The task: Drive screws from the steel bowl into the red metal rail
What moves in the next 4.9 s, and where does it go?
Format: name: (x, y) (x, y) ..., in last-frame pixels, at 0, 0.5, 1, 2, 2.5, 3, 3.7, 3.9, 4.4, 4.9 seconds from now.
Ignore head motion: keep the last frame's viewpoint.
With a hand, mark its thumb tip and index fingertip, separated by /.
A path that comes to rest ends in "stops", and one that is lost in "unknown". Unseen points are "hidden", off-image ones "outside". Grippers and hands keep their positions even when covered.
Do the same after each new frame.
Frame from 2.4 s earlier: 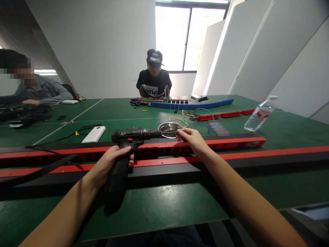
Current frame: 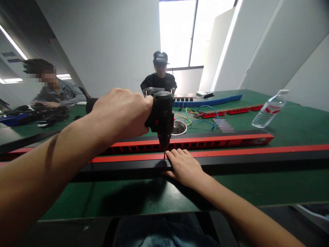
black cordless drill: (158, 115) (153, 117) (136, 129) (132, 142) (130, 141) (131, 141) (131, 141) (131, 141) stops
small dark screw: hidden hidden hidden hidden hidden hidden (178, 126) (179, 128) (183, 130) (183, 130)
left hand: (152, 120)/(146, 114) (148, 126)/(143, 119) (138, 144)/(142, 130) (139, 144)/(140, 147) (137, 143)/(138, 144) (138, 143)/(138, 145) (138, 144)/(138, 146) (139, 145)/(138, 146) (140, 147)/(140, 148) (139, 147)/(140, 149)
right hand: (164, 173)/(166, 155) (164, 174)/(167, 156) (182, 174)/(181, 156) (182, 121)/(185, 131) (171, 134)/(170, 129) unknown

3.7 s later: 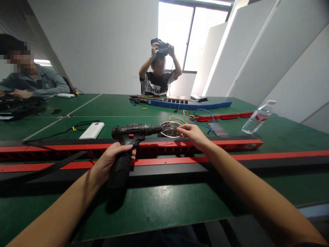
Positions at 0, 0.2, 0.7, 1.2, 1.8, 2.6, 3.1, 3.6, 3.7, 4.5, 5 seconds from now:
black cordless drill: (126, 143) (127, 144) (130, 145) (130, 144) (129, 144) (129, 145) (118, 140) (117, 131) (119, 130) (160, 117) (150, 118)
small dark screw: (177, 128) (180, 130) (184, 133) (183, 133) (184, 134) (184, 134) (179, 138) (165, 164) (165, 163) hidden hidden
left hand: (135, 147)/(135, 149) (136, 148)/(135, 149) (137, 150)/(137, 151) (137, 150)/(137, 153) (137, 151)/(136, 151) (137, 152)/(136, 154) (125, 151)/(122, 148) (107, 140)/(117, 123) (107, 155)/(124, 137) (149, 124)/(146, 116) (144, 128)/(135, 113)
right hand: (176, 129)/(177, 132) (181, 131)/(180, 135) (184, 131)/(184, 138) (184, 132)/(183, 139) (184, 132)/(184, 139) (184, 132)/(184, 139) (179, 138)/(181, 143) (169, 170)/(162, 163) (169, 170)/(163, 165) (166, 180)/(163, 162) (167, 166)/(165, 165)

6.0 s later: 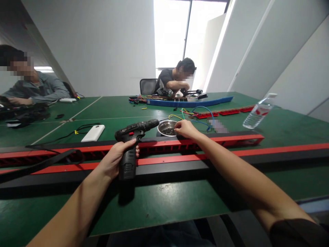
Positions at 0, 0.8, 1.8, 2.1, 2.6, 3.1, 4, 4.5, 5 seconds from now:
black cordless drill: (131, 141) (128, 142) (125, 160) (124, 160) (124, 161) (123, 160) (123, 160) (132, 160) (134, 150)
long red and black metal rail: (164, 165) (164, 167) (166, 185) (166, 185) (166, 185) (166, 185) (166, 185) (170, 185) (170, 173)
left hand: (137, 141)/(138, 146) (135, 141)/(137, 143) (135, 159)/(135, 163) (134, 162)/(134, 164) (133, 162)/(133, 164) (132, 161)/(132, 163) (132, 160)/(132, 164) (139, 162)/(138, 167) (143, 152)/(143, 155)
right hand: (176, 131)/(174, 131) (170, 179)/(179, 162) (179, 159)/(185, 162) (175, 159)/(180, 161) (177, 160)/(179, 163) (182, 161)/(180, 162) (224, 159)/(224, 159) (213, 163)/(214, 162) (204, 157)/(205, 157)

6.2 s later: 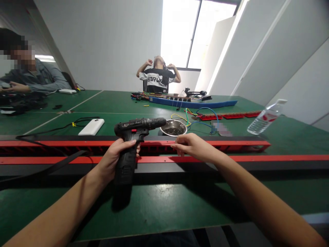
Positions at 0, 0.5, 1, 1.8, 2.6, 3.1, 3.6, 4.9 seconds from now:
black cordless drill: (131, 140) (132, 141) (134, 142) (134, 142) (108, 126) (125, 121) hidden (140, 131)
small dark screw: hidden (185, 129) (192, 126) (190, 128) (168, 151) (165, 161) (164, 161) hidden
left hand: (139, 143)/(139, 142) (139, 145)/(140, 142) (140, 146)/(140, 145) (141, 149)/(139, 146) (108, 137)/(110, 125) (106, 137)/(129, 112) unknown
right hand: (173, 147)/(178, 152) (186, 132)/(185, 131) (192, 126)/(192, 129) (192, 125)/(191, 133) (172, 154)/(168, 153) (172, 163)/(165, 162) (169, 182)/(163, 158) (185, 180)/(181, 166)

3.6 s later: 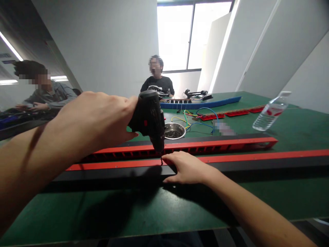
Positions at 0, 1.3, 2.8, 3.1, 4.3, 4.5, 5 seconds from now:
black cordless drill: hidden (131, 137) (130, 152) stops
right hand: (166, 185)/(160, 162) (181, 181)/(177, 169) (193, 161)/(193, 162) (193, 160)/(192, 162) (192, 159)/(196, 160) (191, 161)/(196, 164) (192, 161)/(190, 162)

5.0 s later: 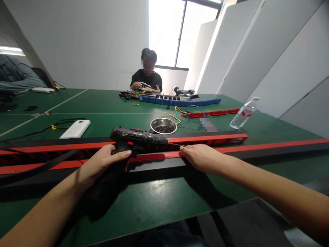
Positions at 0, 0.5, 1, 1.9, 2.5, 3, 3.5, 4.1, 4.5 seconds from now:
black cordless drill: (124, 148) (124, 148) (124, 148) (123, 148) (123, 147) (115, 142) stops
left hand: (133, 152)/(128, 162) (133, 151)/(128, 161) (132, 151)/(128, 161) (132, 150)/(127, 160) (132, 150)/(127, 161) (127, 143)/(125, 148) (127, 143)/(126, 149) (125, 142)/(125, 146) (124, 143)/(125, 146)
right hand: (184, 155)/(182, 156) (185, 155)/(187, 157) (186, 156)/(185, 157) (184, 155)/(184, 155) (186, 151)/(189, 154) (165, 124)/(165, 124) (163, 132)/(156, 129) (164, 126)/(165, 127) (163, 127)/(164, 132)

